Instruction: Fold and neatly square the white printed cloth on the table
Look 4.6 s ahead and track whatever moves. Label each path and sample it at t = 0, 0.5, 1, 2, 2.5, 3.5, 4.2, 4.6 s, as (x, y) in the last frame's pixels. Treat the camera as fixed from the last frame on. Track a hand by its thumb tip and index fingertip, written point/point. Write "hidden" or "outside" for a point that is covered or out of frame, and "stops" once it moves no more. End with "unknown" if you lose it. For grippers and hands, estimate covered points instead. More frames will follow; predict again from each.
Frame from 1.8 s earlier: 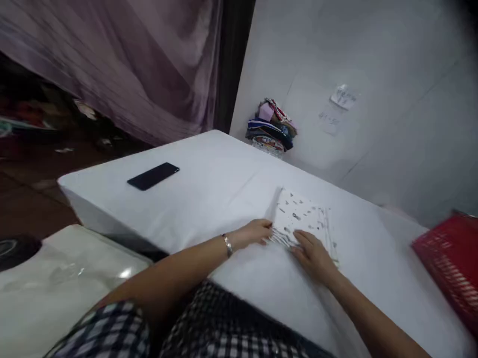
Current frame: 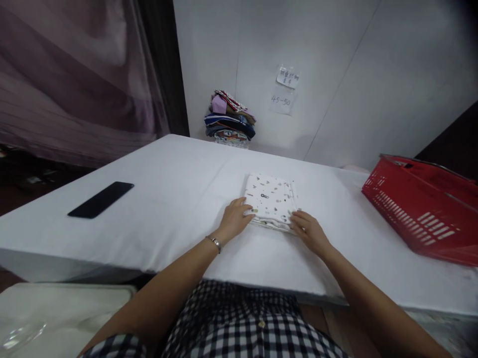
folded white printed cloth: (270, 201) (270, 201) (270, 199) (269, 198) (271, 200) (292, 209) stops
left hand: (252, 214)/(252, 210) (251, 217)/(250, 214) (245, 215)/(249, 216) (260, 232)/(265, 215) (263, 233)/(264, 217) (286, 230)/(278, 224) (254, 190)/(256, 187) (251, 185)/(254, 186)
right hand: (292, 224)/(288, 220) (293, 226)/(288, 223) (294, 228)/(288, 223) (284, 217)/(279, 214) (274, 212)/(280, 203) (306, 201)/(313, 193) (275, 216)/(276, 204) (274, 216)/(274, 204)

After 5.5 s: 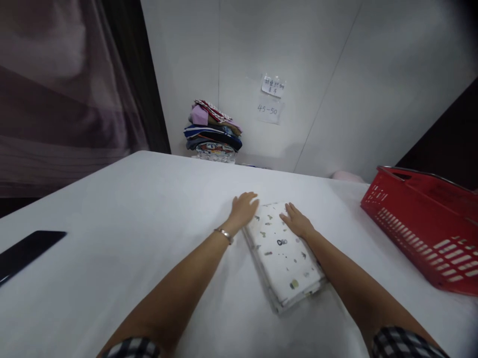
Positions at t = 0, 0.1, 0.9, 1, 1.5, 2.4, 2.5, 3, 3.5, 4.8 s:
folded white printed cloth: (283, 251) (282, 250) (282, 243) (282, 243) (289, 244) (290, 242) (290, 242) (288, 244) stops
left hand: (253, 204)/(254, 198) (268, 217)/(262, 205) (282, 259)/(275, 233) (281, 259)/(274, 234) (285, 311)/(292, 282) (287, 292)/(285, 296) (286, 292)/(283, 300) (287, 305)/(283, 302) (282, 297)/(280, 300) (281, 305)/(288, 287)
right hand: (282, 215)/(286, 205) (282, 215)/(286, 205) (304, 253)/(305, 236) (303, 251)/(304, 235) (341, 264)/(334, 253) (338, 251)/(342, 261) (335, 258)/(343, 268) (334, 266)/(342, 273) (334, 254)/(339, 257) (327, 258)/(336, 265)

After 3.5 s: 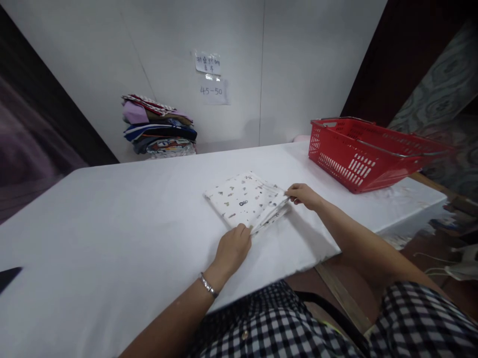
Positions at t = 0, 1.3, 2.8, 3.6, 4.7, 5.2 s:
folded white printed cloth: (246, 201) (247, 202) (247, 202) (247, 202) (244, 198) (227, 137)
left hand: (248, 237)/(248, 240) (249, 242)/(253, 230) (250, 245)/(253, 230) (245, 242)/(256, 228) (235, 227)/(244, 215) (180, 127)/(185, 114)
right hand: (284, 197)/(288, 198) (281, 202)/(288, 204) (281, 202)/(286, 204) (278, 201)/(285, 204) (278, 191)/(278, 194) (264, 113)/(260, 112)

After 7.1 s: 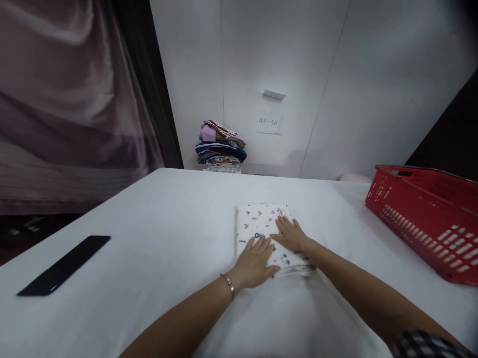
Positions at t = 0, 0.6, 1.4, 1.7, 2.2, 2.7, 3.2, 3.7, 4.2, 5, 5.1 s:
left hand: (278, 268)/(275, 246) (280, 264)/(276, 247) (258, 209)/(250, 202) (264, 238)/(260, 222) (265, 267)/(264, 258) (269, 265)/(268, 267) (270, 272)/(272, 266) stops
right hand: (271, 233)/(276, 219) (267, 214)/(273, 205) (269, 211)/(274, 203) (281, 244)/(280, 226) (301, 257)/(294, 247) (308, 265)/(299, 260) (308, 270)/(302, 268) (305, 271)/(299, 265) stops

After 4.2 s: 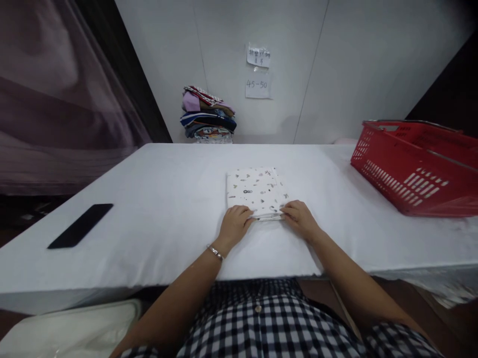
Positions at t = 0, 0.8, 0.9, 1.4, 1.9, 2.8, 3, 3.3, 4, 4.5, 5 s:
left hand: (253, 219)/(253, 214) (255, 219)/(255, 213) (254, 217)/(255, 214) (253, 217)/(255, 214) (256, 217)/(256, 211) (257, 216)/(255, 211) (254, 209)/(254, 207) (253, 216)/(254, 215) stops

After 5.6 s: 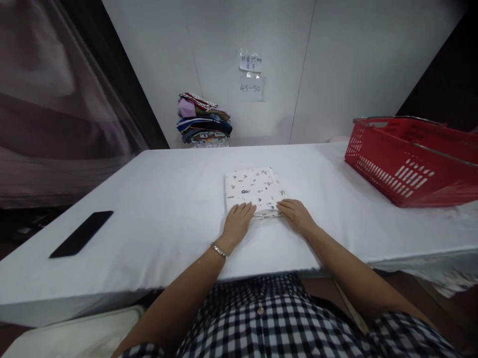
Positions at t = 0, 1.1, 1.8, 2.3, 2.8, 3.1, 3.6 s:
left hand: (249, 216)/(256, 208) (250, 219)/(258, 211) (224, 222)/(225, 216) (231, 217)/(230, 224) (236, 226)/(232, 223) (226, 224)/(228, 219) (230, 197)/(223, 197)
right hand: (282, 211)/(275, 207) (277, 218)/(264, 212) (278, 220)/(266, 211) (264, 221)/(255, 208) (258, 222)/(249, 209) (256, 221)/(249, 207) (277, 189)/(280, 183)

